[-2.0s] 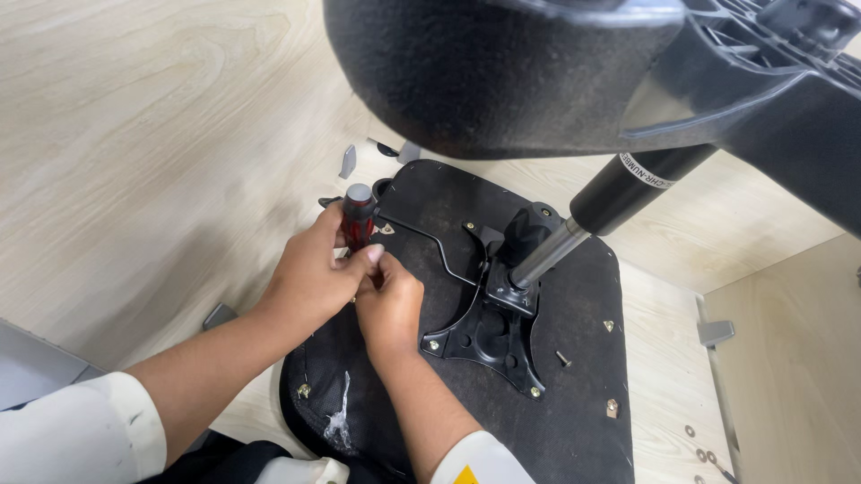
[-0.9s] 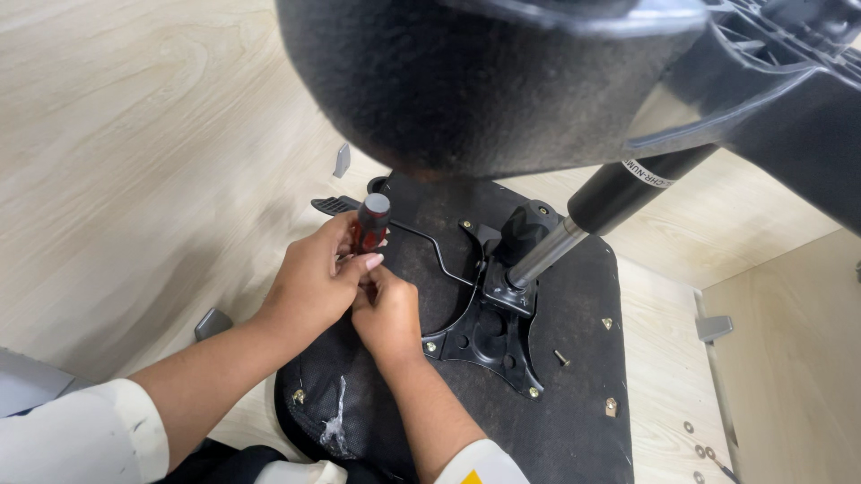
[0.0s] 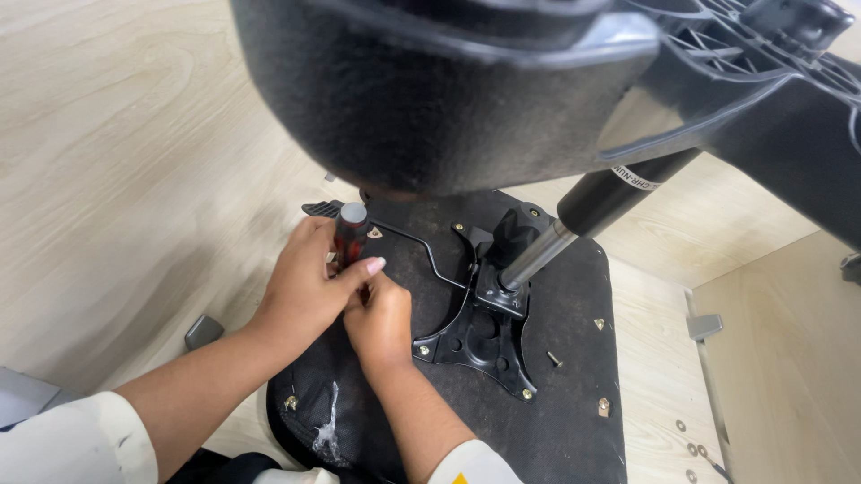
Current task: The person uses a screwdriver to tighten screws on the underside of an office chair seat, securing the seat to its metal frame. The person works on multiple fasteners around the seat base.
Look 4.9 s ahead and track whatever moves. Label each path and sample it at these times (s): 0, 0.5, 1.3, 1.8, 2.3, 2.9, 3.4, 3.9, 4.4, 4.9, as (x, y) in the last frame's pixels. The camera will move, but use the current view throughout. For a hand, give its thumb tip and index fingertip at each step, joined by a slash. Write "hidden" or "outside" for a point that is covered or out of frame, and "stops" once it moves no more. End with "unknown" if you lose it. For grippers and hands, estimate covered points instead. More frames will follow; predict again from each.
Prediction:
red and black screwdriver: (350, 243) (368, 260) (351, 237) (348, 241) (338, 238) (341, 236) (344, 245) (341, 262) (338, 279) (340, 253)
left hand: (377, 259)/(354, 242) (382, 282)/(375, 244) (368, 260)/(348, 222) (362, 253)/(353, 232) (361, 253)/(350, 230) (356, 255)/(347, 227) (357, 265)/(344, 234) (355, 268)/(339, 254) (342, 259)/(326, 252) (365, 261)/(350, 245)
right hand: (351, 285)/(353, 278) (339, 305)/(343, 294) (342, 302)/(347, 285) (344, 299)/(348, 291) (342, 300)/(346, 291) (338, 301)/(348, 290) (337, 307)/(351, 296) (343, 297)/(346, 285) (334, 294)/(348, 279) (345, 294)/(347, 277)

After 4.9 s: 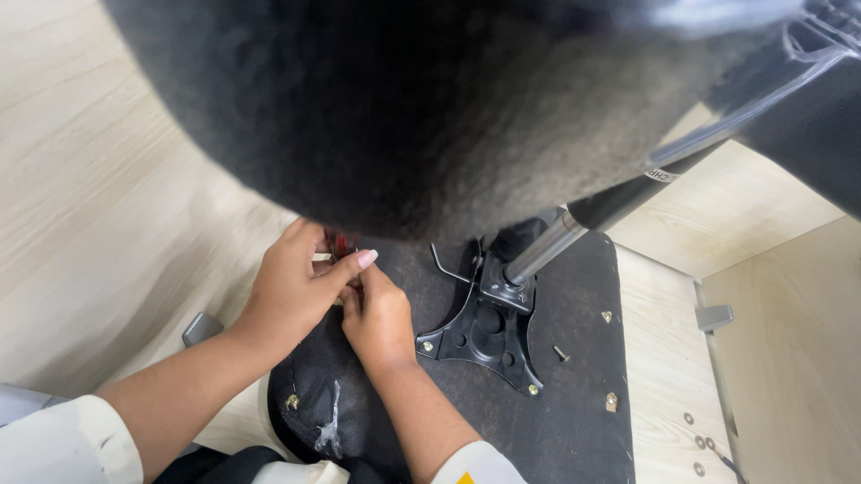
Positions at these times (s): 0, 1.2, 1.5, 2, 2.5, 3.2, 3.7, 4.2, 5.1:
red and black screwdriver: (343, 247) hidden hidden (337, 259) (324, 244) hidden hidden (340, 248) (339, 263)
left hand: (368, 256)/(353, 240) (343, 265)/(342, 250) (326, 267)/(326, 265) (363, 267)/(342, 259) (347, 255)/(323, 237) (339, 268)/(335, 273) (359, 270)/(329, 290) (347, 261)/(360, 252) (364, 271)/(352, 262)

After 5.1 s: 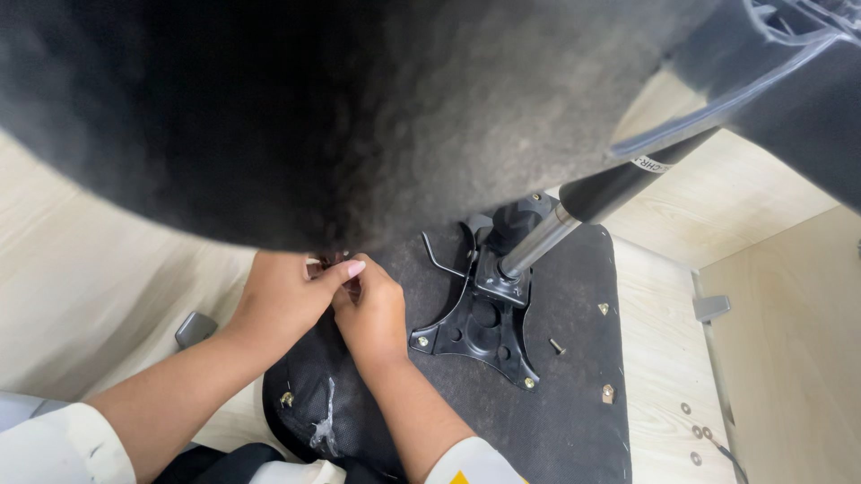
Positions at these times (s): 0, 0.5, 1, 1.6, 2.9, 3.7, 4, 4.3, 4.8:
left hand: (358, 267)/(346, 259) (353, 267)/(345, 254) (346, 261)/(343, 258) (352, 267)/(345, 277) (344, 263)/(332, 270) (328, 261)/(330, 261) (336, 261)/(327, 271) (343, 267)/(318, 274) (329, 261)/(332, 254)
right hand: (342, 282)/(346, 273) (344, 284)/(345, 275) (340, 284)/(339, 278) (344, 280)/(352, 275) (329, 293)/(341, 279) (326, 292)/(342, 285) (330, 293)/(335, 285) (327, 294)/(337, 287) (327, 286)/(330, 266)

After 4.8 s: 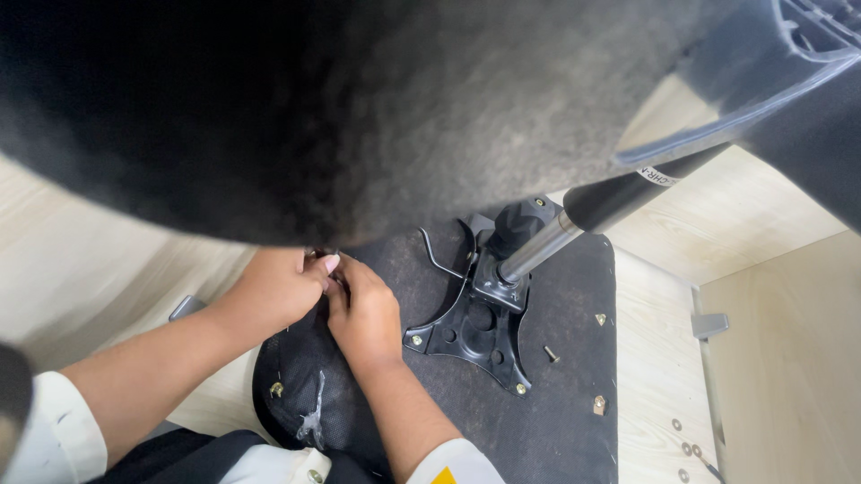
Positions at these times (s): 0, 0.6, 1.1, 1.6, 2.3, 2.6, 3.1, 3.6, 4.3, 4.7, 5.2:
red and black screwdriver: hidden hidden hidden hidden (335, 246) (331, 240) (336, 226) (313, 223) (295, 213) (286, 195) (287, 198)
left hand: (333, 258)/(337, 250) (337, 253)/(335, 249) (347, 250)/(339, 241) (335, 258)/(336, 248) (345, 262)/(362, 244) (356, 262)/(353, 254) (343, 250)/(354, 221) (343, 228)/(330, 231) (325, 214)/(309, 209) (320, 209)/(307, 187) (321, 213)/(307, 190)
right hand: (330, 282)/(334, 262) (330, 278)/(342, 275) (343, 269)/(346, 266) (330, 273)/(332, 274) (328, 282)/(339, 271) (333, 285)/(341, 273) (333, 293)/(340, 277) (333, 292)/(341, 284) (329, 284)/(342, 287) (342, 300)/(335, 290) (325, 283)/(344, 293)

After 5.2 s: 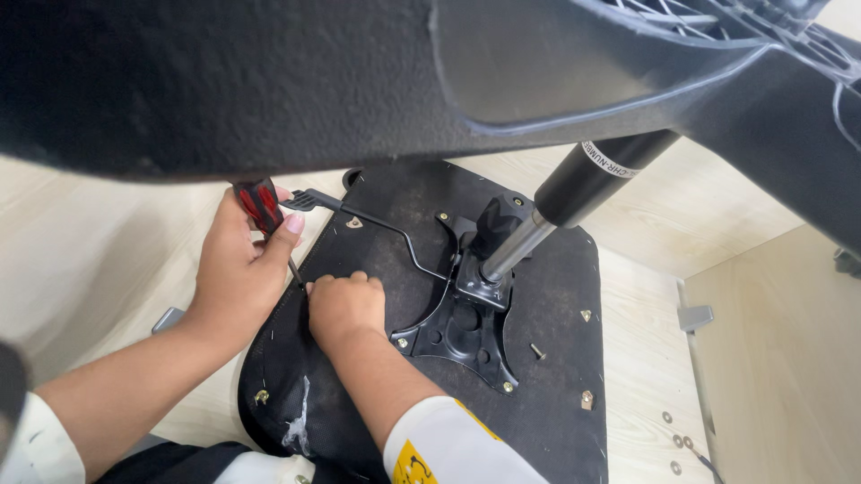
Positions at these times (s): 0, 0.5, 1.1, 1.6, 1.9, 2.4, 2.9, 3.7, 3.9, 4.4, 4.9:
red and black screwdriver: (262, 207) (256, 205) (251, 206) (247, 220) (264, 214) (284, 236) (293, 239) (264, 227) (289, 240) (337, 230) (322, 224)
left hand: (297, 219)/(282, 198) (292, 218)/(277, 196) (287, 218)/(273, 193) (278, 219)/(263, 212) (305, 235)/(282, 214) (318, 255)/(303, 237) (324, 261)/(305, 245) (295, 258)/(297, 226) (315, 268)/(311, 226) (336, 256)/(347, 230) (331, 253)/(345, 230)
right hand: (309, 291)/(329, 300) (320, 304)/(319, 294) (316, 299)/(310, 287) (311, 297)/(320, 294) (312, 290)/(333, 283) (321, 305)/(322, 295) (319, 305)/(325, 296) (305, 286)/(306, 270) (317, 289)/(314, 276) (320, 283)/(332, 275) (319, 281)/(323, 276)

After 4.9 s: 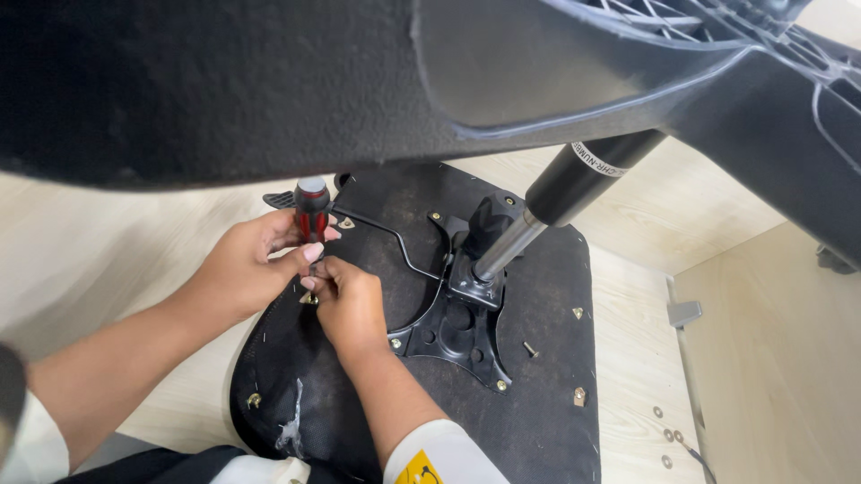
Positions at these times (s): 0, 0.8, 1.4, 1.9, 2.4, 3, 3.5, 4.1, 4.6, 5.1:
red and black screwdriver: (312, 221) (294, 230) (316, 249) (321, 247) (327, 244) (318, 238) (321, 239) (319, 229) (310, 235) (302, 228)
left hand: (320, 249)/(335, 226) (308, 243)/(335, 231) (318, 250)/(312, 236) (338, 252)/(347, 225) (322, 232)/(323, 251) (319, 220)/(336, 180) (334, 224)/(340, 187) (338, 239)/(349, 203) (305, 217)/(337, 188) (293, 205)/(290, 199)
right hand: (309, 278)/(313, 273) (298, 267)/(307, 255) (307, 273)/(328, 262) (329, 266)/(331, 260) (307, 247)/(325, 232) (296, 250)/(338, 222) (300, 244)/(327, 234) (293, 244)/(326, 225) (292, 254)/(303, 231) (285, 246)/(308, 206)

